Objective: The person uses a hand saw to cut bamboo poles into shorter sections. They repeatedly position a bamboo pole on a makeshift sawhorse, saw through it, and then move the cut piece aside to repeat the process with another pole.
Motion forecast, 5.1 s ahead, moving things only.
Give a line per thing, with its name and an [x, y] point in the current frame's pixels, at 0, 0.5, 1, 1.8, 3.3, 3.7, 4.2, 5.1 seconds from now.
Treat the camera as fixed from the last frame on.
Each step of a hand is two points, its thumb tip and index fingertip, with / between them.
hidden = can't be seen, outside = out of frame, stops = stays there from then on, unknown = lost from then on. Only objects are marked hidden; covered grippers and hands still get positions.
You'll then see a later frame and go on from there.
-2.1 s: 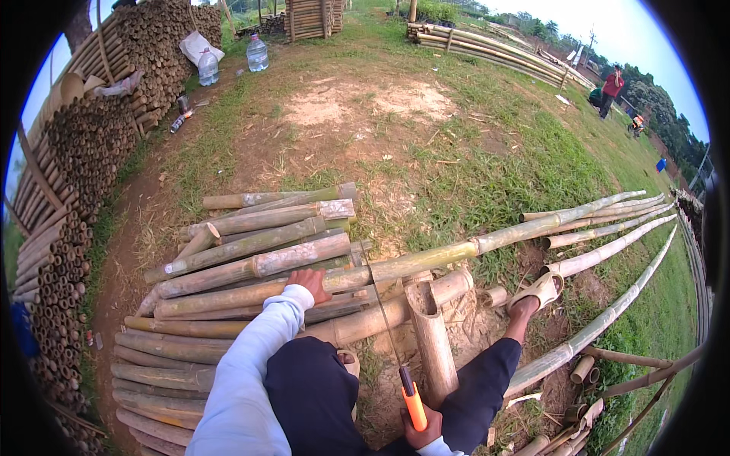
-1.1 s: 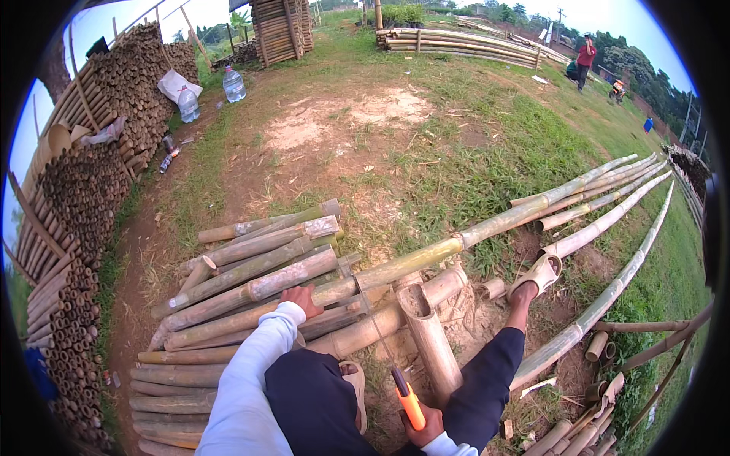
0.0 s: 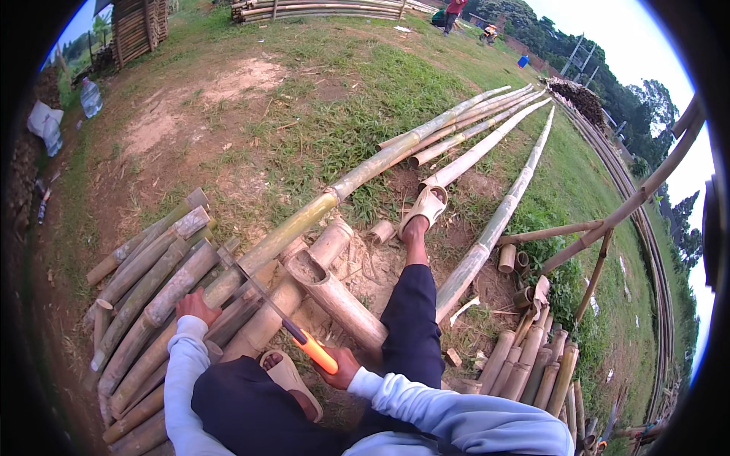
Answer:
hand saw with orange handle: [285, 321] [324, 333] [345, 342] [345, 335] [423, 308] [438, 289] [424, 271] [419, 282]
long green bamboo pole: [336, 194] [367, 176] [367, 176] [367, 176] [382, 167] [376, 187] [314, 254] [315, 262]
yellowish bamboo section: hidden [175, 346] [131, 352] [159, 436] hidden hidden [150, 446] [150, 446]
thin tan bamboo stick: [143, 385] [143, 385] [143, 385] [143, 385] hidden hidden hidden [186, 349]
left hand: [217, 310]/[200, 293] [231, 321]/[208, 301] [193, 319]/[168, 299] [187, 436]/[160, 412] [274, 261]/[260, 238] [261, 301]/[247, 276] [172, 395]/[158, 380] [207, 338]/[198, 330]
right hand: [313, 365]/[315, 358] [361, 373]/[361, 368] [393, 380]/[386, 370] [402, 375]/[396, 368] [455, 384]/[453, 376] [467, 373]/[466, 356] [458, 345]/[452, 333] [456, 353]/[451, 347]

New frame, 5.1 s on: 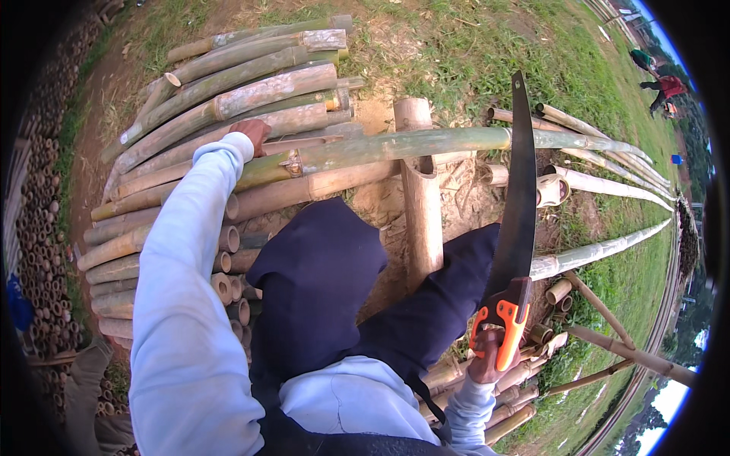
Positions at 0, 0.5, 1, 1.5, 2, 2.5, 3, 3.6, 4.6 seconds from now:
hand saw with orange handle: [516, 245] [530, 240] [545, 228] [563, 268] [562, 258] [546, 266] [528, 264] [544, 256] [430, 180]
long green bamboo pole: [456, 140] [456, 140] [456, 140] [456, 140] [456, 140] [519, 148] [515, 147] [489, 137] [463, 124]
thin tan bamboo stick: [234, 154] [224, 137] [279, 137] [302, 124] [310, 141] [321, 144] [348, 128] [293, 145] [268, 136]
left hand: [263, 154]/[259, 142] [262, 125]/[255, 113] [380, 133]/[382, 100] [428, 142]/[405, 112] [440, 143]/[419, 121] [413, 141]/[400, 119] [392, 158]/[402, 115] [374, 153]/[375, 127] [325, 154]/[327, 116]
right hand: [493, 337]/[491, 327] [501, 336]/[492, 338] [509, 336]/[501, 338] [520, 350]/[512, 352] [516, 346]/[510, 343] [503, 350]/[501, 346] [487, 347]/[495, 333] [505, 348]/[502, 341] [432, 253]/[432, 244]

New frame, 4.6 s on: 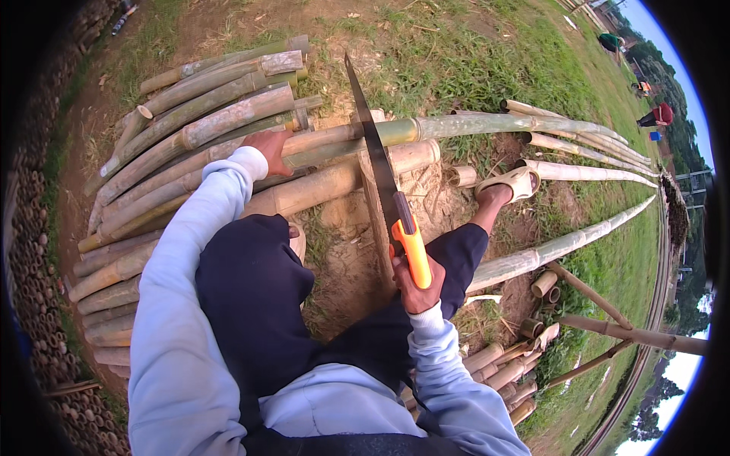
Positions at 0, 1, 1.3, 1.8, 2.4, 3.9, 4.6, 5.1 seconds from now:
hand saw with orange handle: [388, 188] [387, 222] [376, 131] [378, 129] [375, 140] [375, 138] [367, 128] [378, 133]
thin tan bamboo stick: [234, 161] [223, 163] [230, 154] [236, 156] [234, 159] [229, 195] [186, 222] [206, 217]
left hand: [288, 174]/[288, 136] [284, 175]/[284, 138] [287, 170]/[289, 134] [291, 168]/[292, 134] [288, 171]/[291, 130] [289, 163]/[281, 129] [244, 226]/[244, 219] [263, 217]/[264, 211]
right hand: [397, 259]/[396, 250] [397, 287]/[400, 271] [382, 191]/[386, 197] [387, 190]/[388, 195] [378, 209]/[381, 208] [382, 203]/[384, 203] [376, 197]/[377, 193] [384, 201]/[387, 200]

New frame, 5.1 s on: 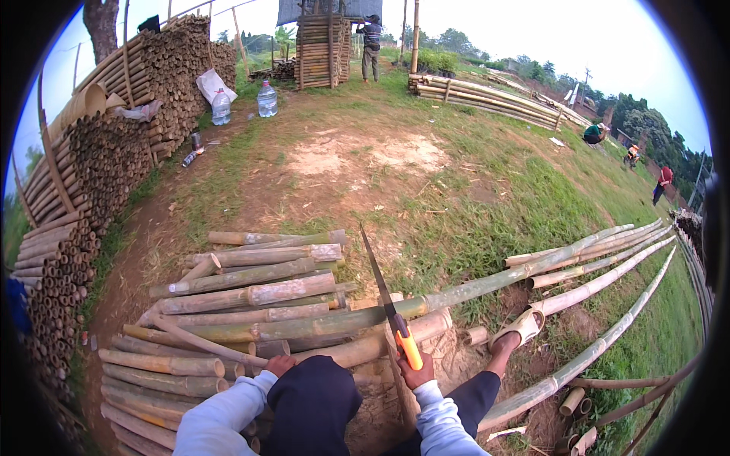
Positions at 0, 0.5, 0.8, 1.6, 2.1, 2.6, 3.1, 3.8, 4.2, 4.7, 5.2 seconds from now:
hand saw with orange handle: [390, 308] [384, 305] [383, 305] [370, 314] [394, 388] [391, 387] [394, 390] [389, 364] [396, 399] [394, 391] [390, 379]
long green bamboo pole: [428, 303] [428, 303] [419, 299] [404, 301] stops
left hand: [295, 370]/[296, 365] [296, 355]/[290, 352] [328, 335]/[318, 304] [312, 335]/[308, 318] [312, 335]/[308, 315] [312, 331]/[307, 310] [313, 330]/[307, 309] [314, 330]/[310, 306] [312, 330]/[309, 308] [323, 328]/[311, 309] [319, 307]/[309, 312]
right hand: [397, 359]/[400, 358] [392, 357]/[393, 355] [391, 359]/[393, 357] [375, 362]/[378, 362] [405, 443]/[404, 432] [396, 444]/[399, 428] [399, 448]/[400, 443] [397, 416]/[397, 409] outside/[405, 445] [401, 445]/[403, 435] [395, 433]/[398, 425]

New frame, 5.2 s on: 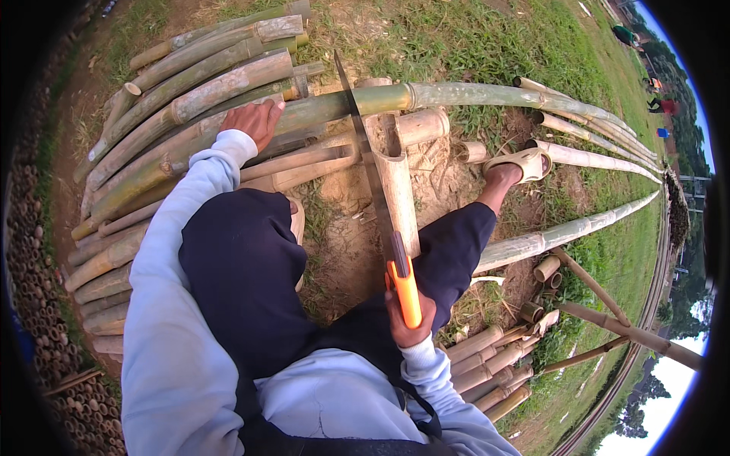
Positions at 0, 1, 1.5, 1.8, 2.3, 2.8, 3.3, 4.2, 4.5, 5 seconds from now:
hand saw with orange handle: [382, 211] [369, 165] [365, 139] [384, 192] [385, 216] [388, 237] [388, 224] [360, 117] [382, 228] [382, 232]
right hand: [388, 292]/[391, 280] [379, 240]/[381, 239] [372, 205]/[375, 209] [392, 271]/[394, 257] [393, 292]/[395, 277] [396, 317]/[399, 297] [393, 301]/[396, 286] [361, 178]/[368, 186] [392, 311]/[394, 291] [389, 316]/[392, 296]

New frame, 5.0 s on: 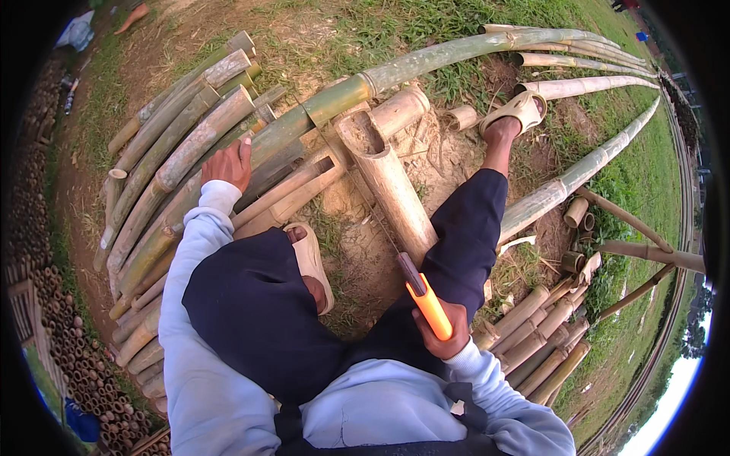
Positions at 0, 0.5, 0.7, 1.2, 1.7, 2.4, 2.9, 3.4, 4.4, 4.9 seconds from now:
hand saw with orange handle: [388, 234] [367, 207] [375, 223] [384, 243] [373, 214] [385, 231] [384, 222] [380, 200] [524, 216] [569, 219]
long green bamboo pole: [370, 83] [372, 85] [370, 83] [371, 82] [369, 81] [367, 82] [458, 48] [458, 48] [491, 51] [466, 69]
green bamboo section: hidden hidden hidden hidden hidden hidden [205, 208] [174, 225] [168, 227] [168, 227]
left hand: [248, 141]/[240, 149] [244, 137]/[236, 147] [242, 138]/[235, 146] [245, 138]/[238, 145] [246, 139]/[239, 149] [248, 136]/[243, 147] [260, 162]/[255, 168] [209, 184]/[206, 185] [348, 120]/[336, 83] [277, 178]/[267, 135]
right hand: [417, 316]/[414, 295] [390, 268]/[391, 260] [400, 284]/[397, 270] [407, 314]/[403, 298] [391, 278]/[389, 265] [408, 300]/[405, 285] [406, 293]/[409, 285] [420, 286]/[418, 269] [500, 300]/[501, 295] [536, 308]/[537, 298]

